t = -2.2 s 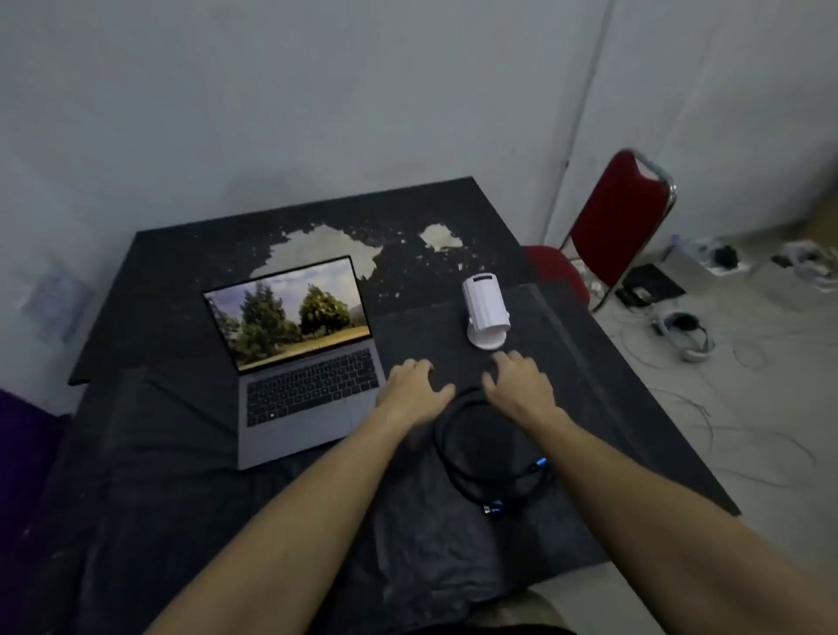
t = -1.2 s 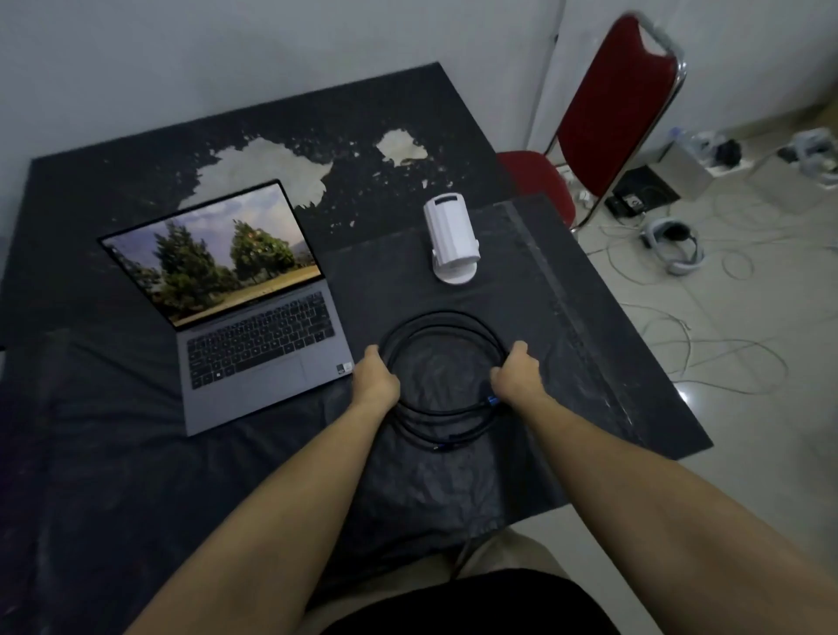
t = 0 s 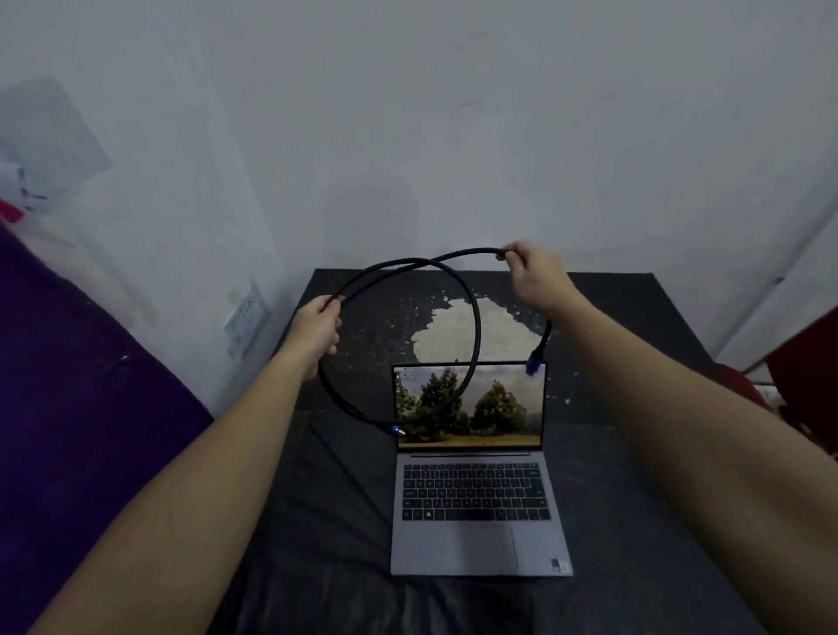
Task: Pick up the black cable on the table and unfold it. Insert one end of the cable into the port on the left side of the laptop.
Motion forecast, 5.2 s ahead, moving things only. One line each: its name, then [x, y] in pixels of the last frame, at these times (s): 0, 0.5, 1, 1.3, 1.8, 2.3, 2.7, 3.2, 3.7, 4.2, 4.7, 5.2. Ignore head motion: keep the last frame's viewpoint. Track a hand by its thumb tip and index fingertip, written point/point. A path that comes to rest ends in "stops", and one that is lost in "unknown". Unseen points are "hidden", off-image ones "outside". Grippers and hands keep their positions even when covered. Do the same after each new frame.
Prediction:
black cable with blue plugs: [416, 262] [368, 300] [378, 312] [378, 305] [371, 374] [347, 472] [342, 535] [332, 413] [313, 418] [325, 406] [327, 406] [297, 397]
left hand: [334, 302]/[346, 301] [325, 315]/[333, 334] [332, 330]/[342, 346] [341, 323]/[349, 333] [298, 314]/[332, 328] [314, 321]/[328, 325] [334, 430]/[335, 432] [263, 360]/[282, 373] [294, 464]/[315, 454] [425, 412]/[444, 436] [439, 455]/[441, 464] [401, 489]/[401, 485]
right hand: [512, 251]/[498, 257] [467, 276]/[461, 274] [433, 317]/[438, 334] [409, 318]/[404, 326] [372, 352]/[368, 353] [380, 384]/[375, 395] [430, 356]/[416, 354] [416, 375]/[404, 366] [444, 403]/[434, 387] [433, 432]/[420, 419] [522, 486]/[524, 469] [545, 519]/[557, 498]

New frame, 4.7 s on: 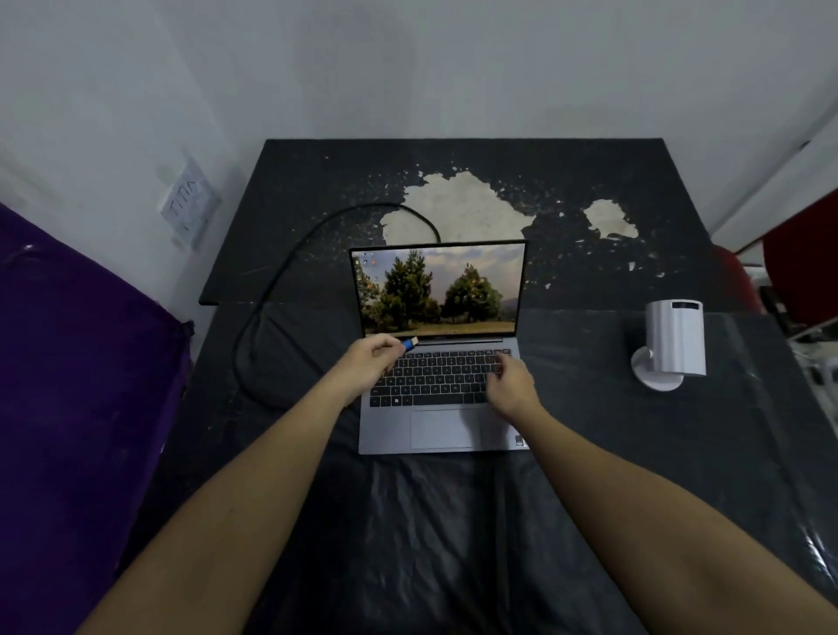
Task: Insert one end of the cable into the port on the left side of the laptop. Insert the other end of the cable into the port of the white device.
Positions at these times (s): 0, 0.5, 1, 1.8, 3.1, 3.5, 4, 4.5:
black cable with blue plugs: [266, 296] [239, 287] [219, 298] [215, 296] [221, 287] [230, 269] [230, 269] [316, 205]
left hand: [403, 345]/[405, 354] [367, 378]/[367, 375] [343, 389]/[344, 383] [340, 382]/[344, 373] [350, 374]/[353, 365] [383, 291]/[382, 289] [426, 218]/[422, 220] [435, 239]/[447, 245]
right hand: [491, 372]/[496, 355] [514, 401]/[527, 381] [514, 407]/[526, 386] [513, 407]/[526, 387] [512, 411]/[522, 392] [491, 307]/[489, 288] [453, 204]/[452, 200] [457, 211]/[461, 202]

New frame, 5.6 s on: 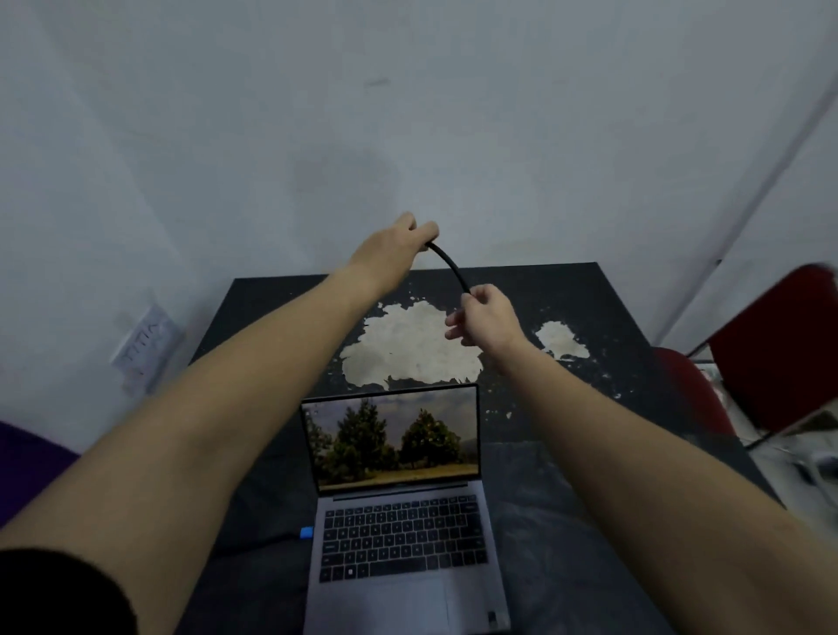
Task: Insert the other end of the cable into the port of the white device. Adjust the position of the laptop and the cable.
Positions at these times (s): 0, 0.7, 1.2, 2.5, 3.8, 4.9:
black cable with blue plugs: [448, 261] [628, 378] [697, 405] [569, 495] [630, 626] outside
white cylindrical projector: [645, 473] [645, 473] [645, 473] [641, 473] [630, 443] [642, 465]
left hand: [415, 245]/[422, 241] [517, 321]/[511, 326] [598, 332]/[592, 317] [680, 480]/[626, 467] [659, 431]/[620, 442] [672, 462]/[629, 460]
right hand: [469, 295]/[464, 297] [687, 357]/[689, 346] [751, 395]/[748, 378] [707, 556]/[703, 576] [675, 501]/[659, 512] [679, 523]/[664, 529]

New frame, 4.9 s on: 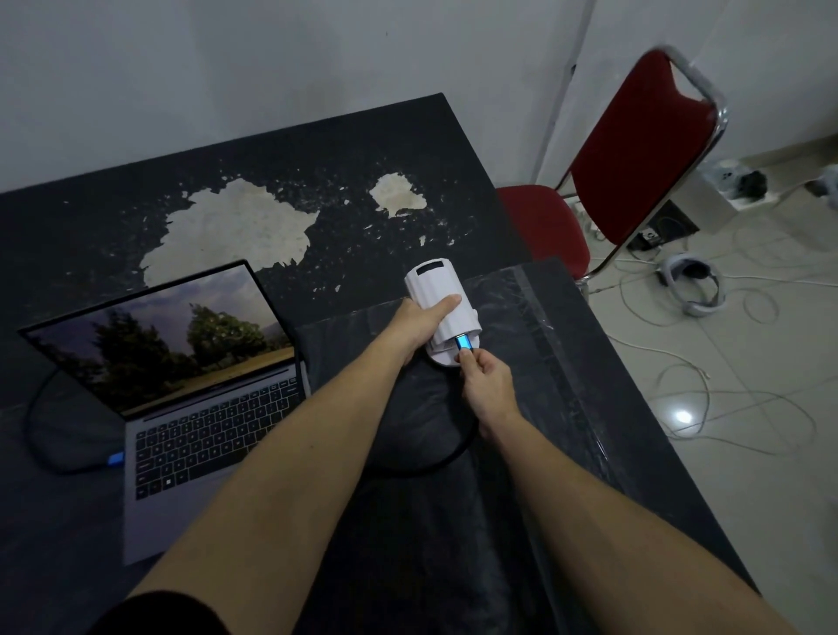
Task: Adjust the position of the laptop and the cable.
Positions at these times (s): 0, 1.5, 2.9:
black cable with blue plugs: [386, 471] [297, 392] [318, 327]
open silver laptop: [207, 397] [207, 397] [133, 439]
left hand: [458, 295]/[435, 304] [270, 383]/[270, 372] [148, 490]/[118, 485]
right hand: [464, 351]/[452, 360] [307, 416]/[323, 398] [361, 394]/[378, 393]

